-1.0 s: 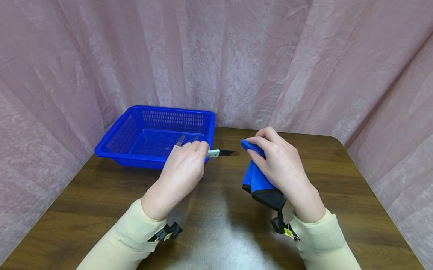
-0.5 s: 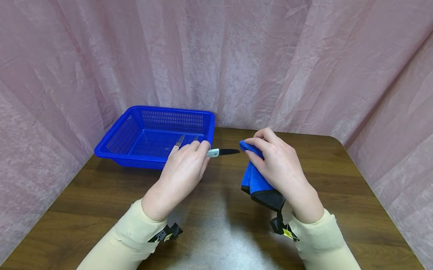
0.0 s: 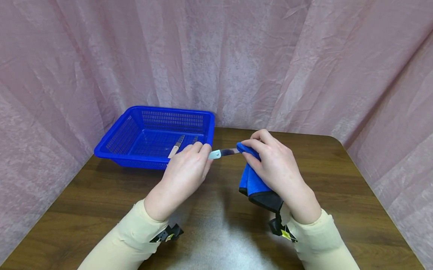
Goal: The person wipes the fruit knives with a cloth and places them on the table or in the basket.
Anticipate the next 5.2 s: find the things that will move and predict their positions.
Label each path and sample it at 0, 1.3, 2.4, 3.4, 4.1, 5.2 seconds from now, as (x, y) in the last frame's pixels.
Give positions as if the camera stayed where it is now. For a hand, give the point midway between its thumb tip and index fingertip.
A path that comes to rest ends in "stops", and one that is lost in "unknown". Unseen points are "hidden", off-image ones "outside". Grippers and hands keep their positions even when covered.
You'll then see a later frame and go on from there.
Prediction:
blue and black cloth: (256, 180) (253, 185) (253, 186) (260, 181) (263, 181) (250, 187)
right hand: (240, 149) (235, 154) (235, 156) (244, 151) (248, 150) (231, 156)

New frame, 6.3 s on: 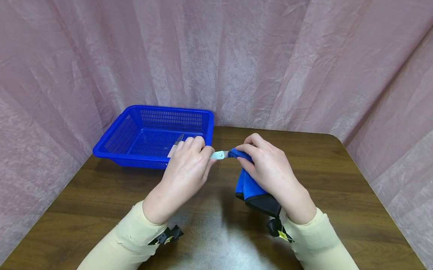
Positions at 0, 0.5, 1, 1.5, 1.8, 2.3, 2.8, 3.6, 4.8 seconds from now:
blue and black cloth: (252, 184) (256, 181) (260, 180) (261, 179) (255, 181) (249, 186) (248, 187) (252, 184) (260, 180)
right hand: (235, 154) (239, 151) (244, 149) (246, 147) (238, 151) (230, 156) (229, 157) (235, 153) (245, 149)

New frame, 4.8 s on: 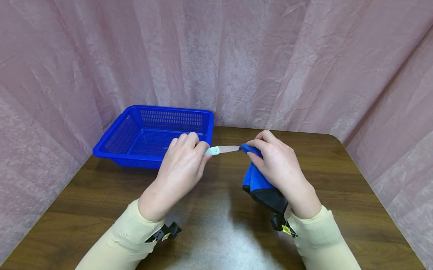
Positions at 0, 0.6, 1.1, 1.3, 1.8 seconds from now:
fruit knife with light blue handle: (215, 151) (214, 150) (211, 150) (208, 149) (198, 146)
left hand: (205, 153) (205, 153) (201, 153) (198, 154) (190, 152)

